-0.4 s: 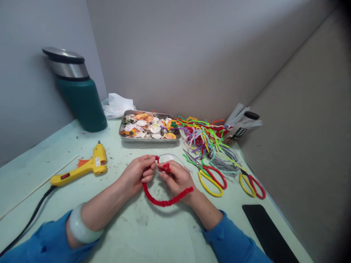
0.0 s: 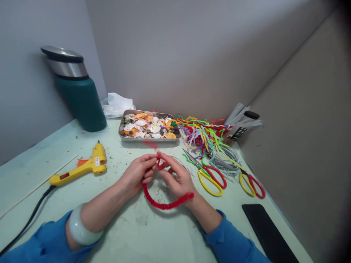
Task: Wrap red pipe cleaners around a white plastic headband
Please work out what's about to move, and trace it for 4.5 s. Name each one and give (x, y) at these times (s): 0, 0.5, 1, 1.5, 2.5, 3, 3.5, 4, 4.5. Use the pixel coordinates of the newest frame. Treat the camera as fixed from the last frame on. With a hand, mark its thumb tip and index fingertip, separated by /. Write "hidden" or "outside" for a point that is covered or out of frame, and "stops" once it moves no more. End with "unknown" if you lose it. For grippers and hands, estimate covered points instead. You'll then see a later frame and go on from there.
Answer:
white headband partly wrapped in red: (146, 193) (146, 191) (143, 197) (142, 198) (141, 198) (140, 198) (140, 199) (141, 201) (142, 196)
red pipe cleaner: (159, 156) (166, 146) (178, 183) (180, 167) (180, 158) stops
left hand: (159, 159)/(160, 158) (157, 159)/(155, 161) (166, 166)/(164, 168) (165, 164)/(160, 171) (167, 166)/(164, 171) (169, 167)/(163, 172) (171, 169)/(166, 174) (168, 173)/(165, 174) (168, 166)/(164, 172)
right hand: (162, 172)/(159, 156) (164, 173)/(157, 164) (169, 169)/(165, 166) (163, 174)/(160, 172) (168, 163)/(169, 166) (167, 166)/(168, 168) (167, 164)/(169, 169) stops

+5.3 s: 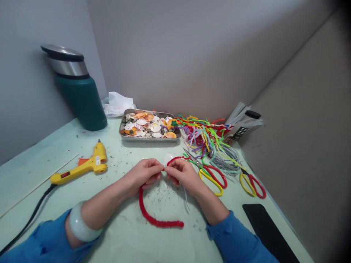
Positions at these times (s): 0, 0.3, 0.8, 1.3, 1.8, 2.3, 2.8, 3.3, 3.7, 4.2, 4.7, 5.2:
right hand: (165, 167)/(168, 171) (164, 170)/(169, 173) (164, 172)/(168, 173) (163, 172)/(168, 174) (164, 171)/(169, 174) (164, 171)/(168, 174) (164, 172)/(168, 175) (164, 171)/(169, 175) (165, 170)/(169, 173) (164, 170)/(169, 174) (167, 164)/(170, 171) (171, 163)/(170, 169)

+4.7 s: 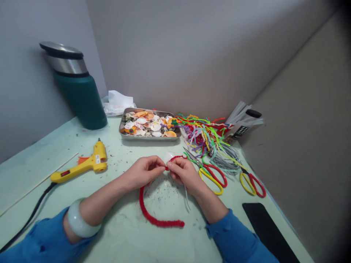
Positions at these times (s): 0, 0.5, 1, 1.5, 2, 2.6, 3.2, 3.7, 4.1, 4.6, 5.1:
red pipe cleaner: (177, 157) (172, 157) (167, 160) (164, 163) (181, 181) (179, 188) (170, 190) (169, 187) (180, 159) stops
left hand: (167, 168)/(165, 170) (163, 166)/(163, 170) (164, 163)/(163, 166) (163, 160)/(164, 159) (165, 161)/(163, 165) (164, 163)/(162, 169) (165, 163)/(157, 170) (163, 164)/(158, 170) (164, 163)/(160, 168) (163, 161)/(160, 166) (163, 161)/(160, 165)
right hand: (167, 163)/(170, 170) (171, 162)/(170, 168) (171, 162)/(167, 159) (167, 166)/(164, 166) (166, 168)/(162, 173) (171, 159)/(167, 162) (166, 175)/(162, 157) (165, 175)/(156, 170) (169, 164)/(165, 166) (167, 171)/(164, 172) (169, 169)/(166, 170)

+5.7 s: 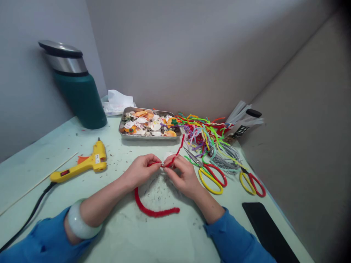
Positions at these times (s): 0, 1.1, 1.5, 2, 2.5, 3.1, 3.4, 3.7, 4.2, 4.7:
red pipe cleaner: (177, 153) (169, 154) (167, 156) (166, 158) (163, 167) (155, 189) (155, 191) (156, 190) (157, 192) (156, 193)
left hand: (162, 164)/(161, 167) (166, 172)/(163, 177) (165, 171)/(163, 176) (166, 167)/(164, 173) (164, 165)/(163, 167) (163, 161)/(161, 166) (163, 161)/(160, 166) (163, 161)/(162, 165) (162, 165)/(161, 166) (164, 165)/(161, 170)
right hand: (167, 169)/(166, 169) (167, 161)/(169, 165) (170, 161)/(168, 159) (168, 165)/(167, 164) (163, 174)/(166, 175) (162, 173)/(165, 177) (171, 158)/(171, 161) (168, 164)/(166, 163) (169, 166)/(165, 167) (168, 167)/(163, 168)

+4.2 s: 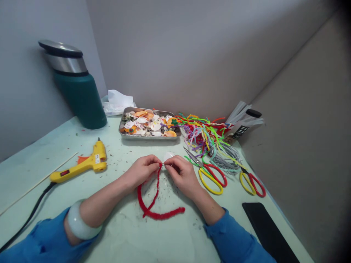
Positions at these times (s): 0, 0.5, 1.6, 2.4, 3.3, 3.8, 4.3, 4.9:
red pipe cleaner: (157, 192) (156, 194) (157, 188) (162, 175) (177, 151) (173, 147) (173, 148) (183, 145)
left hand: (162, 165)/(161, 166) (164, 165)/(161, 171) (163, 163)/(159, 169) (164, 165)/(162, 172) (167, 169)/(163, 176) (163, 163)/(163, 168) (162, 165)/(160, 170) (163, 158)/(161, 161)
right hand: (169, 166)/(165, 167) (168, 168)/(163, 168) (165, 176)/(160, 177) (164, 172)/(161, 172) (169, 161)/(172, 168) (167, 162)/(169, 167) (164, 165)/(167, 169) (171, 157)/(173, 161)

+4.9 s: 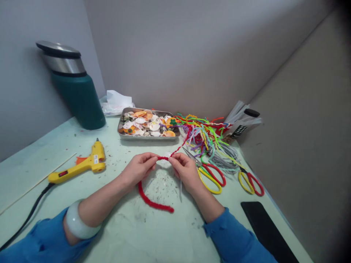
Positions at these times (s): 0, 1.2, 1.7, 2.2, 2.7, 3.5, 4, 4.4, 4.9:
white headband partly wrapped in red: (140, 188) (163, 145) (164, 139) (164, 138) (142, 173) (135, 198) (136, 199) (138, 198) (138, 193)
red pipe cleaner: (182, 145) (204, 152) (205, 154) (204, 153) (185, 154) (180, 151) (181, 152) (176, 152) (174, 156)
left hand: (161, 158)/(160, 161) (157, 155)/(163, 157) (160, 158)/(163, 156) (158, 156)/(162, 153) (159, 157)/(163, 154) (167, 170)/(168, 173) (166, 168)/(168, 172) (165, 166)/(167, 166) (163, 159)/(165, 160)
right hand: (170, 157)/(172, 161) (186, 149)/(187, 153) (189, 149)/(189, 151) (188, 149)/(188, 151) (173, 158)/(171, 160) (169, 159)/(171, 166) (170, 160)/(172, 167) (168, 161)/(170, 167) (170, 158)/(170, 168)

